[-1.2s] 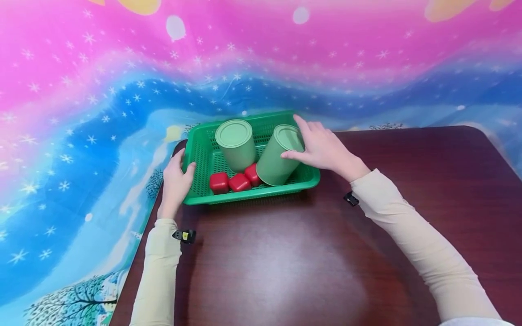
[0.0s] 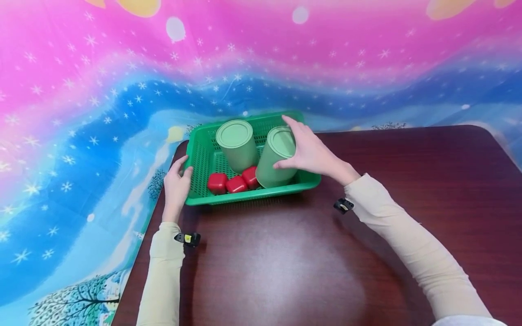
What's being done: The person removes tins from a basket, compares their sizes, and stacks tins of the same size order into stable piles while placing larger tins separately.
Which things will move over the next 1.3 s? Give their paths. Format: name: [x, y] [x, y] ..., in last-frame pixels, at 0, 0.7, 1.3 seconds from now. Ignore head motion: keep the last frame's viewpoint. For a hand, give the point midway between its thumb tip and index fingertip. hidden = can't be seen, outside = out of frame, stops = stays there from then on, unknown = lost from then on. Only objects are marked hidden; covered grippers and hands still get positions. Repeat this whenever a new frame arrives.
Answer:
large green cylindrical tin: [277, 157] [331, 127] [375, 134]
right hand: [280, 140] [339, 100] [383, 107]

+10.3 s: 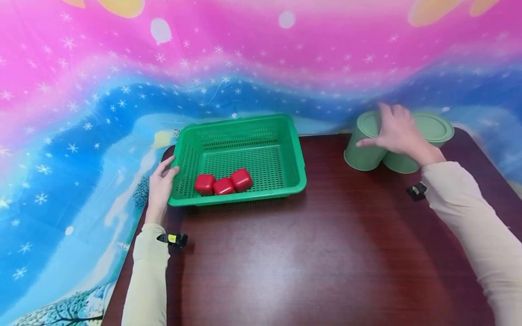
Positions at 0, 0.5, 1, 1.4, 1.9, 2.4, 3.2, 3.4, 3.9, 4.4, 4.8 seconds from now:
right hand: [371, 121] [346, 111] [305, 121] [263, 138] [239, 163] [234, 180] [243, 185] [244, 185] [244, 179] [242, 177] [242, 175]

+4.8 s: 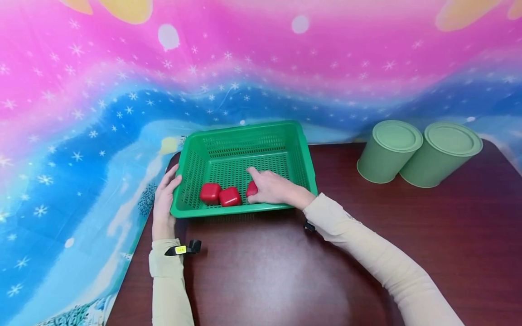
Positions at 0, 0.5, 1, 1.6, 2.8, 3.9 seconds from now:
small red square tin: [253, 189] [252, 185] [269, 176] [307, 168] [338, 168] [338, 177]
right hand: [249, 184] [245, 180] [263, 169] [302, 163] [334, 166] [340, 175]

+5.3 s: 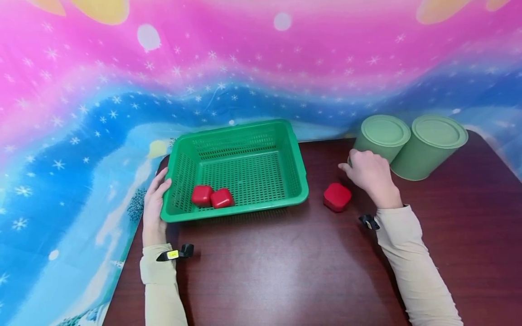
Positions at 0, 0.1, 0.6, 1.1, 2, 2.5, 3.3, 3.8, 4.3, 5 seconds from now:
small red square tin: [221, 198] [221, 198] [221, 198] [221, 198] [221, 198] [221, 198] [220, 199] [222, 203] [224, 201] [225, 185]
right hand: [349, 168] [347, 166] [320, 154] [290, 140] [232, 160] [216, 185] [219, 199] [224, 202] [227, 204] [226, 188]

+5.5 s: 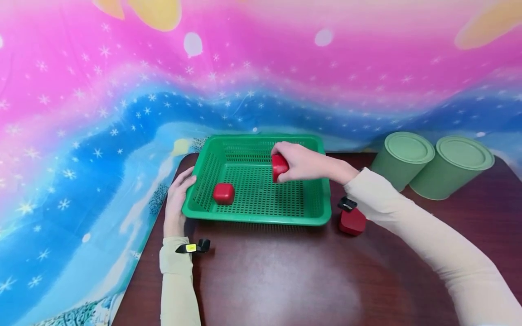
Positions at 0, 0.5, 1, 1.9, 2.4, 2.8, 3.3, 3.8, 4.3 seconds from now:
small red square tin: [352, 222] [352, 222] [352, 222] [352, 222] [346, 190] [345, 186] [347, 194] stops
small red square tin: [281, 167] [322, 169] [348, 189] [354, 205] [351, 180] [351, 177] [353, 183] stops
right hand: [277, 169] [319, 169] [349, 187] [350, 207] [350, 183] [350, 180] [351, 185] stops

